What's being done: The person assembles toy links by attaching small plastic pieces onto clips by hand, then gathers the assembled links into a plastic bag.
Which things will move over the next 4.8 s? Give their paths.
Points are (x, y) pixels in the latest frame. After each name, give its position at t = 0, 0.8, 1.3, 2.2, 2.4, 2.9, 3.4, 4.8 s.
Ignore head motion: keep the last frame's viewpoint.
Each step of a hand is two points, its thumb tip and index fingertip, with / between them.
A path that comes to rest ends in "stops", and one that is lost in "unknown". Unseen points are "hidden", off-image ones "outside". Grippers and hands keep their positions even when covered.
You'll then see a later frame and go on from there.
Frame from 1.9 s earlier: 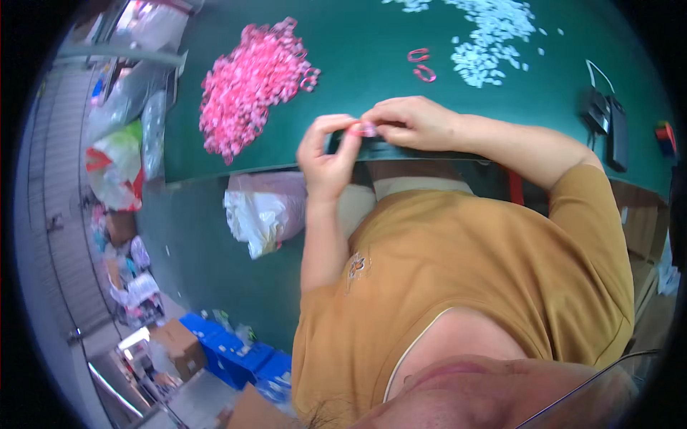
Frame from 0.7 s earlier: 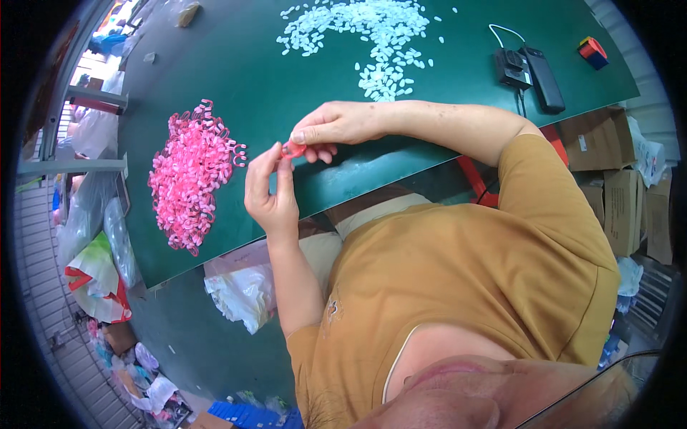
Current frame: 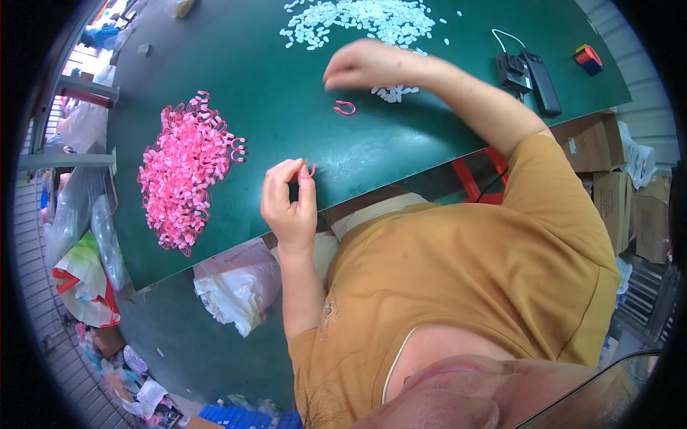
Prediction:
small white oval plastic piece: hidden hidden (331, 122) hidden hidden hidden hidden (311, 167)
right hand: (330, 84)/(330, 81) (360, 63)/(370, 56) (324, 116)/(327, 124) (313, 160)/(309, 156) (317, 161)/(313, 157) (321, 158)/(315, 153) (319, 162)/(317, 157) (399, 98)/(396, 93)

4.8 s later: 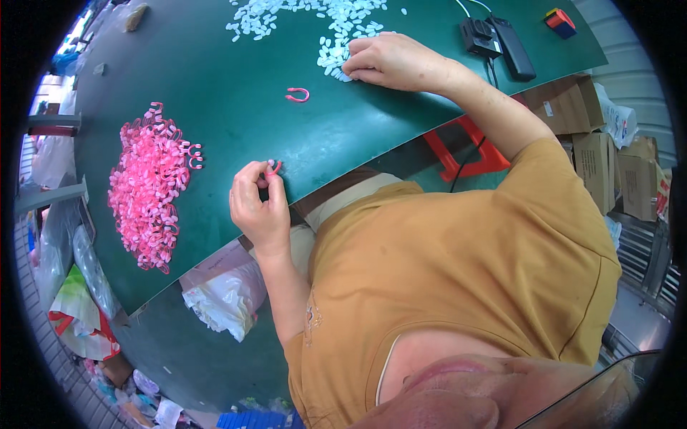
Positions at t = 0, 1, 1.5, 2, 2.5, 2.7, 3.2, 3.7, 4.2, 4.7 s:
small white oval plastic piece: hidden hidden (324, 111) (309, 129) hidden hidden hidden (281, 162) (287, 172) hidden
left hand: (268, 171)/(265, 167) (267, 172)/(266, 169) (268, 171)/(265, 168) (270, 170)/(266, 169) (270, 171)/(266, 168) (270, 169)/(267, 168) (269, 169)/(266, 168) (272, 171)/(267, 170) (283, 175)/(280, 186) (277, 171)/(275, 172)
right hand: (357, 76)/(353, 71) (355, 84)/(347, 82) (327, 103)/(322, 105) (315, 134)/(307, 129) (317, 130)/(313, 125) (302, 147)/(300, 142) (285, 164)/(279, 160) (291, 158)/(284, 153) (298, 157)/(291, 156) (292, 163)/(283, 158)

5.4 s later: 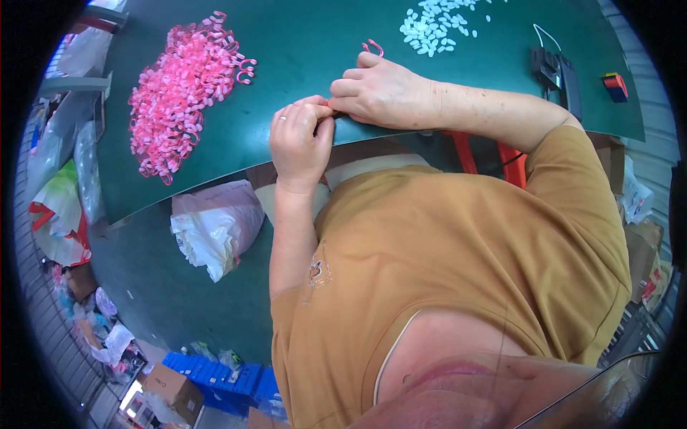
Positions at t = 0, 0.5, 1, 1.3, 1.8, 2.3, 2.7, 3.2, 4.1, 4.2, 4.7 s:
pink U-shaped plastic clip: (372, 47) (372, 47) (372, 47) (372, 47) (372, 47) (346, 97) (326, 110) (327, 109) (316, 89) (316, 87) (313, 93)
left hand: (326, 114)/(324, 114) (304, 109)/(296, 105) (324, 112)/(311, 99) (324, 113)/(316, 106) (201, 89)/(183, 79) (334, 84)/(340, 67) (318, 79)/(316, 72) (333, 116)/(324, 107) (305, 96)/(301, 85) (304, 93)/(302, 84) (304, 93)/(299, 89)
right hand: (352, 111)/(341, 107) (319, 106)/(306, 99) (328, 105)/(317, 97) (325, 108)/(316, 96) (367, 20)/(367, 14) (340, 65)/(334, 68) (337, 55)/(330, 52) (342, 77)/(328, 72) (326, 92)/(314, 86) (328, 91)/(315, 82) (340, 93)/(324, 70)

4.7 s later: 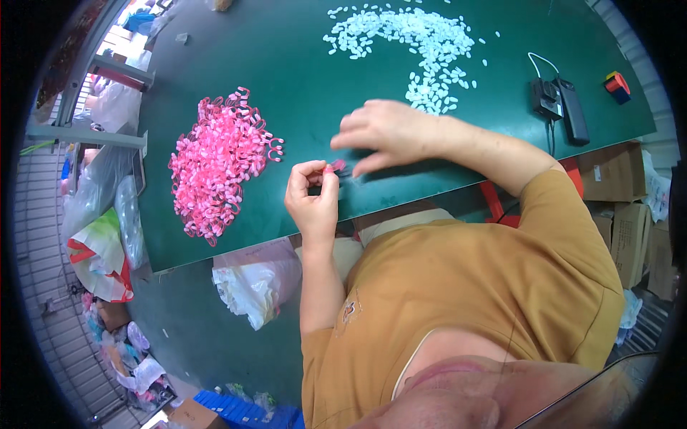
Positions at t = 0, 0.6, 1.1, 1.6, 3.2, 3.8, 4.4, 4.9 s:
pink U-shaped plastic clip: (335, 167) (345, 167) (343, 163) (339, 162) (328, 155) stops
left hand: (327, 168)/(322, 165) (340, 166)/(335, 158) (338, 162)/(336, 158) (337, 159)/(333, 155) (321, 156)/(318, 156) stops
right hand: (357, 167)/(341, 147) (347, 161)/(348, 170) (344, 42)/(334, 41) (340, 49)/(339, 47) (329, 151)/(324, 147) (332, 151)/(331, 147) (330, 158)/(334, 156) (366, 108)/(359, 105)

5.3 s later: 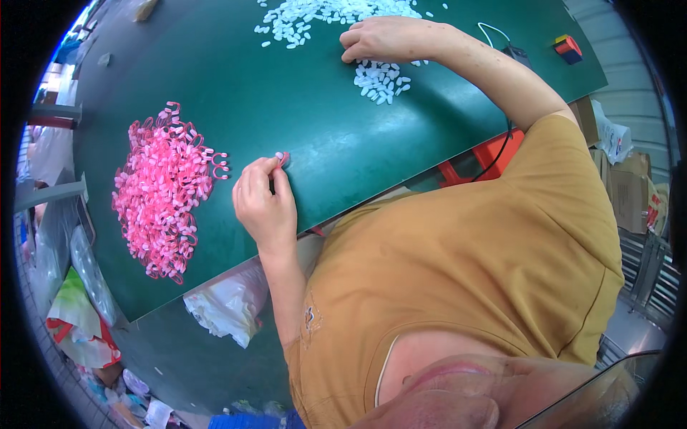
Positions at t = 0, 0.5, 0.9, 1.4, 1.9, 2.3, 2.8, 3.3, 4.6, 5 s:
pink U-shaped plastic clip: (282, 160) (282, 159) (280, 162) (281, 162) (281, 160) (282, 161) (283, 162) (282, 160) (258, 159) (229, 198)
left hand: (274, 167)/(274, 162) (274, 167)/(275, 163) (274, 167)/(273, 166) (274, 166)/(273, 167) (274, 167)/(273, 167) (275, 166)/(274, 168) (275, 166)/(273, 167) (275, 166)/(274, 168) (257, 162)/(252, 168) (229, 205)/(227, 204)
right hand: (362, 56)/(352, 56) (325, 97)/(322, 96) (289, 155)/(284, 154) (288, 160)/(282, 157) (296, 151)/(290, 150) (294, 154)/(283, 154) (293, 156)/(286, 161) (293, 156)/(280, 153) (281, 137)/(264, 133) (289, 149)/(280, 150)

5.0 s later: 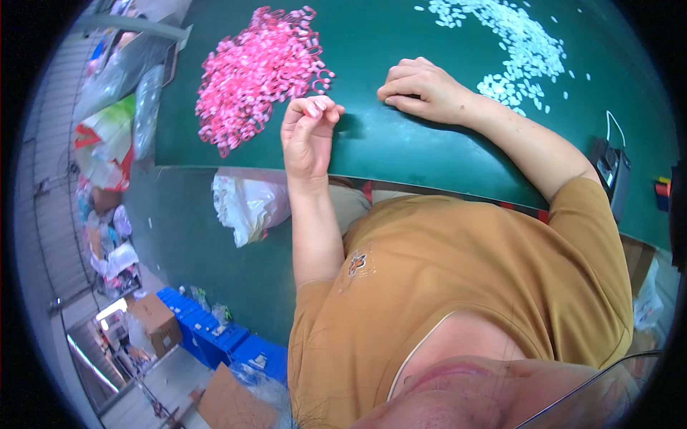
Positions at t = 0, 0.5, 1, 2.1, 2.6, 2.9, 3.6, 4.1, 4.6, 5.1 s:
pink U-shaped plastic clip: (318, 108) (293, 184) (234, 247) (246, 308) (245, 289) (256, 251) (232, 215) (285, 208) (277, 198) (288, 184)
left hand: (314, 114)/(312, 112) (277, 176)/(280, 169) (225, 239)/(239, 246) (245, 308)/(233, 298) (243, 288)/(245, 278) (255, 251)/(254, 248) (228, 215)/(230, 212) (281, 207)/(282, 202) (274, 200)/(275, 194) (285, 185)/(284, 181)
right hand: (392, 103)/(384, 100) (391, 94)/(382, 89) (399, 83)/(391, 76) (415, 59)/(399, 51) (417, 70)/(404, 62) (424, 81)/(413, 72) (440, 82)/(433, 73) (396, 76)/(396, 59) (402, 128)/(401, 96) (397, 141)/(388, 113)

